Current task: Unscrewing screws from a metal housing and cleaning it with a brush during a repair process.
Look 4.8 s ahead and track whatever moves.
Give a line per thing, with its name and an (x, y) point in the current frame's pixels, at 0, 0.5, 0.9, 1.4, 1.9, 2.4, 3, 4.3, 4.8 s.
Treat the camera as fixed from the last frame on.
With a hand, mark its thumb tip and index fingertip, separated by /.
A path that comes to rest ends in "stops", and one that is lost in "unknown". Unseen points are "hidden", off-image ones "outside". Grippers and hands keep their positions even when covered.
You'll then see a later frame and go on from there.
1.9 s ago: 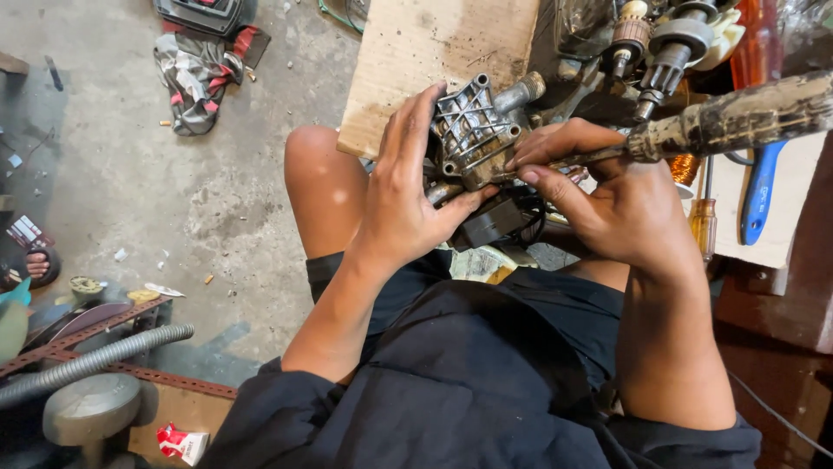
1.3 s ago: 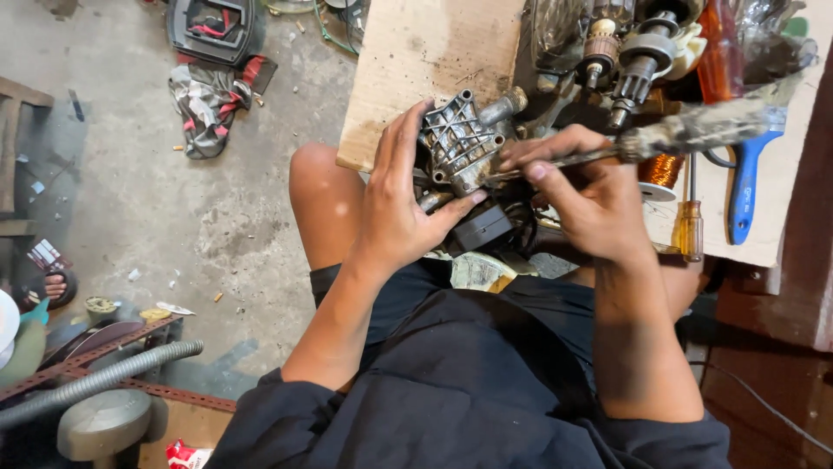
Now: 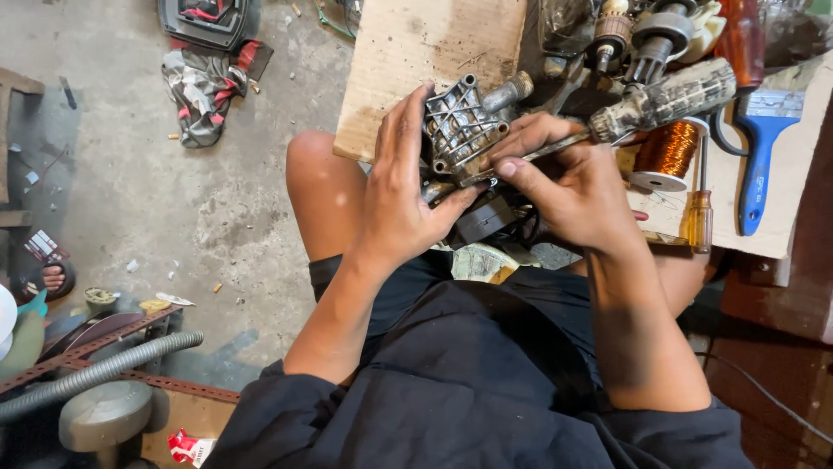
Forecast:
large screwdriver with worn grey handle: (614, 122) (644, 120) (675, 127) (683, 136) (666, 105) (657, 160) (604, 256) (555, 268) (575, 257)
right hand: (497, 164)/(495, 159) (513, 154)/(512, 154) (551, 139)/(549, 137) (542, 149)/(542, 148) (527, 151)/(530, 148) (538, 165)/(535, 162) (515, 183)/(522, 182) (501, 173)/(512, 196) (507, 167)/(515, 183)

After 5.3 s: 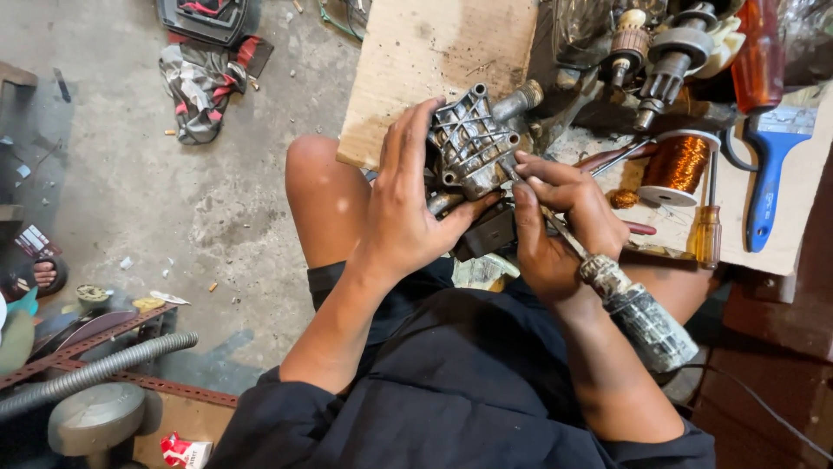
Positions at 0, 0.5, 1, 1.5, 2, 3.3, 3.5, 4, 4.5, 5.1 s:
large screwdriver with worn grey handle: (603, 275) (632, 249) (630, 245) (588, 284) (659, 257) (630, 267) (619, 267) (634, 272) (624, 262) (613, 263)
right hand: (525, 181)/(534, 202) (524, 183)/(533, 190) (529, 183)/(537, 194) (522, 190)/(533, 198) (564, 196)/(568, 205) (534, 196)/(543, 202) (527, 183)/(536, 194) (536, 192)/(542, 211) (532, 181)/(541, 196) (532, 174)/(535, 194)

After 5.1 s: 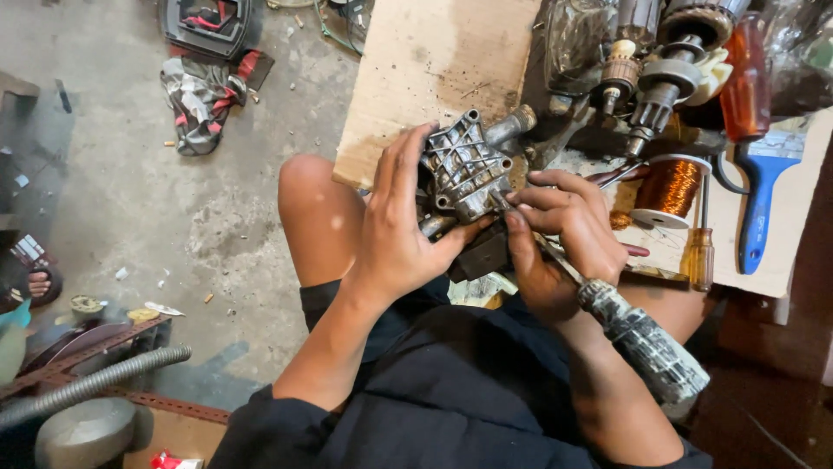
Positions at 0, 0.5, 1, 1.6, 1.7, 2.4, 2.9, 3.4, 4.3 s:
large screwdriver with worn grey handle: (599, 298) (619, 297) (623, 269) (613, 281) (612, 285) (624, 279) (610, 287) (622, 283) (619, 288)

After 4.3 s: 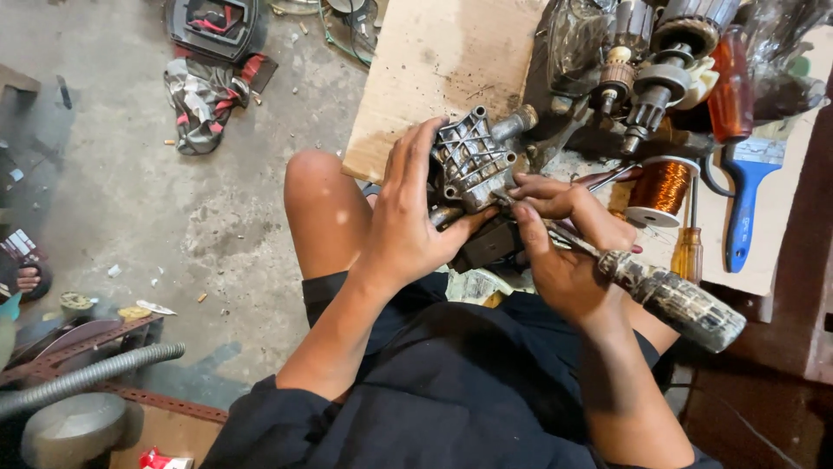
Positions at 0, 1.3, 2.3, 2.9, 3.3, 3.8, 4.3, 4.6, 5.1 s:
large screwdriver with worn grey handle: (618, 267) (611, 263) (577, 296) (556, 299) (571, 292) (619, 279) (619, 277) (595, 295) (610, 298)
right hand: (521, 207)/(532, 224) (522, 193)/(531, 213) (514, 198)/(520, 219) (505, 202)/(511, 218) (513, 201)/(518, 219) (530, 213)/(542, 234) (528, 221)/(537, 229) (517, 216)/(524, 233) (521, 220)/(529, 231)

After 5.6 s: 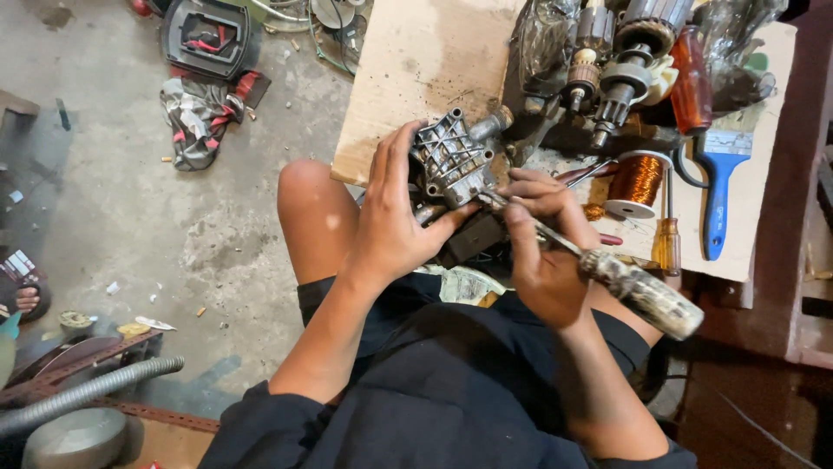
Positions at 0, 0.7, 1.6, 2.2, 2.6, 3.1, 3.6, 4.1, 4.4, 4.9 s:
ribbed metal pump housing: (452, 159) (457, 157) (453, 156) (441, 160) (441, 152) (441, 148) (441, 153) (451, 152) (443, 135) (447, 137)
large screwdriver with worn grey handle: (597, 264) (586, 179) (563, 170) stops
blue-handled paintbrush: (721, 165) (721, 165) (732, 172) (605, 229) (555, 216) (530, 190) (574, 201) (674, 228) (731, 229) (807, 145)
left hand: (475, 204)/(417, 122) (478, 201)/(424, 120) (472, 200)/(421, 115) (464, 210)/(410, 124) (452, 216)/(415, 119) (466, 212)/(417, 116) (467, 210)/(416, 117) (460, 201)/(430, 106) (448, 178)/(420, 84) (457, 176)/(430, 116)
right hand: (512, 203)/(515, 212) (621, 205)/(626, 194) (723, 216)/(731, 181) (606, 260)/(599, 234) (522, 213)/(516, 194) (504, 179)/(505, 171) (552, 189)/(549, 173) (673, 221)/(667, 197) (764, 222)/(732, 204) (765, 163)/outside

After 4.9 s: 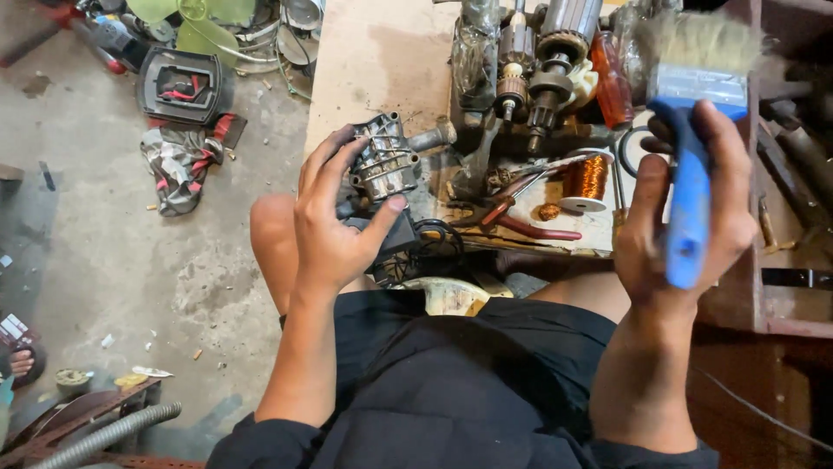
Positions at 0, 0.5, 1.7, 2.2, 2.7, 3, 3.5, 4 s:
large screwdriver with worn grey handle: (508, 176) (508, 176) (508, 176) (508, 176) (508, 176) (508, 176) (516, 212) (524, 250)
blue-handled paintbrush: (694, 130) (689, 88) (631, 97) (618, 146) stops
left hand: (397, 193)/(365, 142) (394, 192)/(362, 140) (395, 191)/(363, 139) (396, 191)/(366, 139) (429, 203)/(398, 149) (434, 198)/(414, 157) (395, 188)/(355, 129) (406, 192)/(352, 121)
right hand: (662, 151)/(713, 111) (655, 96)/(676, 87) (577, 131)/(571, 124) (617, 176)/(625, 166) (600, 183)/(629, 158) (553, 197)/(553, 192) (519, 195)/(495, 155) (541, 241)/(519, 205)

